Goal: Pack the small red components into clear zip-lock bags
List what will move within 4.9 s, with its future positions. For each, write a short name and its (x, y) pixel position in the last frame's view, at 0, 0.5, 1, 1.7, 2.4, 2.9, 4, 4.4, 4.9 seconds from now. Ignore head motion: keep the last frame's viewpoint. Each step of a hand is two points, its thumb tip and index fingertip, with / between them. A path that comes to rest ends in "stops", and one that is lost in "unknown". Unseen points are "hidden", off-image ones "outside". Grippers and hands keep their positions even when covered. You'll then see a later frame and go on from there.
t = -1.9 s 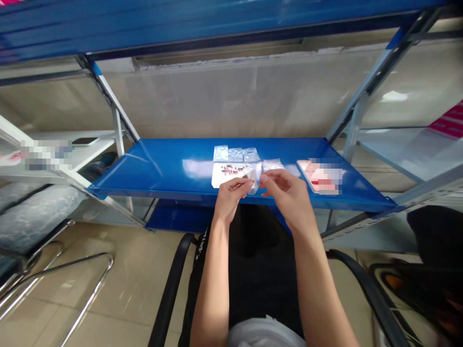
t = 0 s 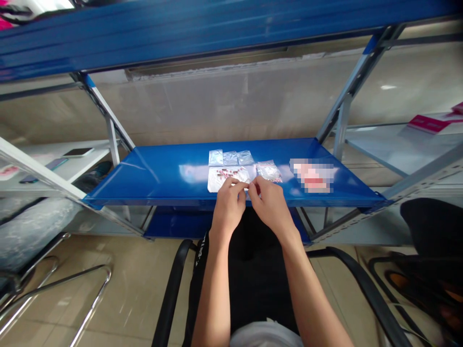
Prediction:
small clear zip-lock bag: (247, 186) (248, 186) (243, 176) (234, 170) (236, 171) (237, 168) (234, 155) stops
left hand: (242, 189)/(253, 190) (241, 188)/(242, 180) (238, 186)/(235, 180) (229, 178)/(230, 176) (229, 176)/(231, 175) (231, 175)/(232, 171) (231, 159)/(227, 147) (226, 157)/(229, 154) (255, 170)/(256, 166)
right hand: (250, 184)/(250, 194) (256, 184)/(256, 187) (250, 169)/(252, 170) (238, 165)/(233, 169) (239, 164)/(237, 162) (240, 159)/(237, 161) (242, 157)/(241, 147) (236, 157)/(232, 158) (271, 163)/(267, 160)

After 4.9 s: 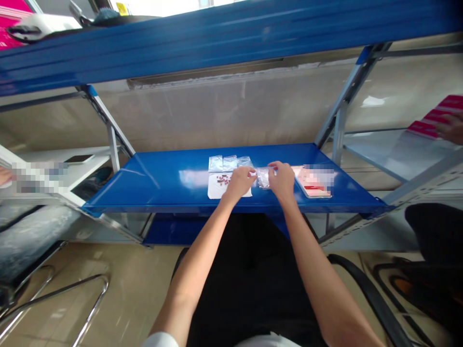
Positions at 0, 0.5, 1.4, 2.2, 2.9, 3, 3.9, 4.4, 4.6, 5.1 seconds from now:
small clear zip-lock bag: (264, 177) (273, 177) (280, 187) (272, 195) (268, 199) (270, 200) (269, 213) stops
left hand: (256, 177)/(256, 173) (267, 185)/(271, 183) (259, 192)/(253, 183) (246, 191)/(249, 195) (257, 196)/(257, 197) (260, 196)/(259, 197) (263, 202)/(261, 205) (260, 203)/(260, 206) (259, 201)/(258, 204) (255, 203)/(256, 207)
right hand: (270, 169)/(267, 166) (280, 183)/(279, 181) (275, 191)/(278, 185) (273, 190)/(273, 185) (272, 187)/(271, 186) (268, 188)/(267, 190) (258, 197)/(254, 198) (256, 198)/(253, 200) stops

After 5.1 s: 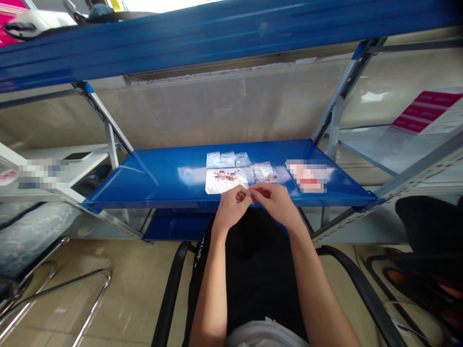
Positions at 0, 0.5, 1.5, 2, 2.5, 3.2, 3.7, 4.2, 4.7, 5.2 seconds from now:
small clear zip-lock bag: (250, 194) (252, 191) (250, 187) (248, 182) (249, 184) (240, 165) (237, 165) (239, 165) (237, 164) (245, 158)
left hand: (251, 196)/(252, 200) (252, 193)/(253, 193) (243, 190)/(251, 189) (242, 187)/(243, 180) (244, 191)/(244, 181) (232, 171)/(237, 164) (228, 173)/(234, 167) (230, 171)/(232, 167) (229, 170)/(232, 167) (242, 165)/(236, 159)
right hand: (251, 191)/(247, 193) (254, 189)/(253, 189) (255, 187)/(255, 192) (264, 179)/(263, 178) (258, 191)/(261, 191) (249, 162)/(243, 166) (243, 166)/(237, 162) (243, 170)/(243, 159) (244, 171)/(242, 169) (241, 167)/(245, 162)

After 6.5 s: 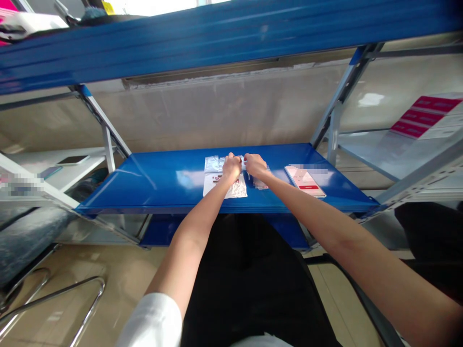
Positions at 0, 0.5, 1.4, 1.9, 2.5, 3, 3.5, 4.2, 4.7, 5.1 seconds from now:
small clear zip-lock bag: (260, 182) (260, 182) (264, 175) (261, 182) (258, 191) (251, 197) (253, 201) (253, 207) (250, 204) (249, 204)
left hand: (241, 162)/(243, 163) (263, 187)/(263, 181) (262, 187)/(267, 181) (257, 179)/(250, 175) (249, 195)/(252, 196) (255, 199)/(255, 195) (259, 198)/(259, 200) (261, 203)/(257, 203) (251, 200)/(255, 201) (253, 200)/(256, 202)
right hand: (246, 164)/(242, 162) (275, 182)/(271, 177) (275, 180)/(275, 173) (275, 187)/(278, 181) (267, 190)/(270, 186) (261, 186)/(262, 186) (253, 195)/(255, 198) (253, 195)/(254, 200) stops

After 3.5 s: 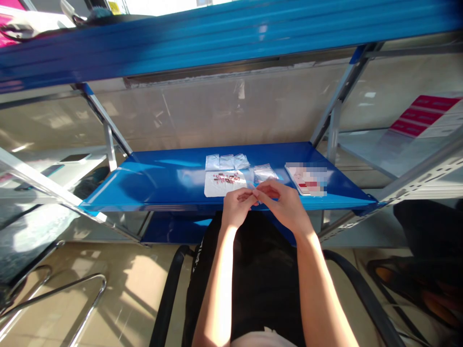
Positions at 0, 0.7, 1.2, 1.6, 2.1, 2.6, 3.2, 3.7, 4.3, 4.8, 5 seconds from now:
small clear zip-lock bag: (255, 193) (255, 198) (252, 195) (252, 195) (250, 189) (249, 189) (243, 187) (243, 192) (223, 175) (220, 177) (219, 176)
left hand: (259, 194)/(260, 196) (261, 199)/(258, 199) (252, 196)/(256, 197) (254, 196)/(257, 198) (250, 194)/(253, 192) (247, 191)/(252, 187) (239, 189)/(239, 180) (237, 196)/(238, 185) (207, 183)/(207, 179) (215, 185)/(214, 181) (216, 184)/(215, 181)
right hand: (254, 191)/(255, 194) (253, 191)/(254, 196) (251, 192)/(253, 197) (252, 193)/(252, 198) (253, 192)/(252, 196) (251, 192)/(252, 199) (257, 187)/(254, 185) (252, 194)/(252, 195) (233, 168)/(235, 175) (225, 173)/(224, 177) (223, 173)/(222, 174)

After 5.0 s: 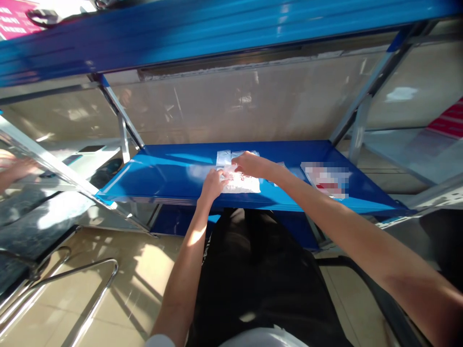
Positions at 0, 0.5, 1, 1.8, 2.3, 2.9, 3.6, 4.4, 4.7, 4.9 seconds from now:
small clear zip-lock bag: (232, 173) (231, 172) (234, 173) (244, 161) (251, 173) (232, 158) (225, 158) stops
left hand: (228, 180)/(227, 177) (228, 180)/(227, 178) (228, 178)/(228, 177) (238, 170)/(236, 169) (245, 170)/(248, 167) (226, 167)/(226, 159) (218, 162)/(219, 157) (218, 162)/(223, 158) (234, 160)/(239, 159) (274, 183)/(275, 179)
right hand: (236, 170)/(235, 171) (234, 169)/(231, 164) (240, 175)/(238, 174) (241, 166)/(246, 168) (258, 177)/(257, 170) (239, 164)/(238, 158) (234, 157)/(229, 157) (231, 156)/(230, 157) (248, 153)/(245, 152) (288, 170)/(285, 165)

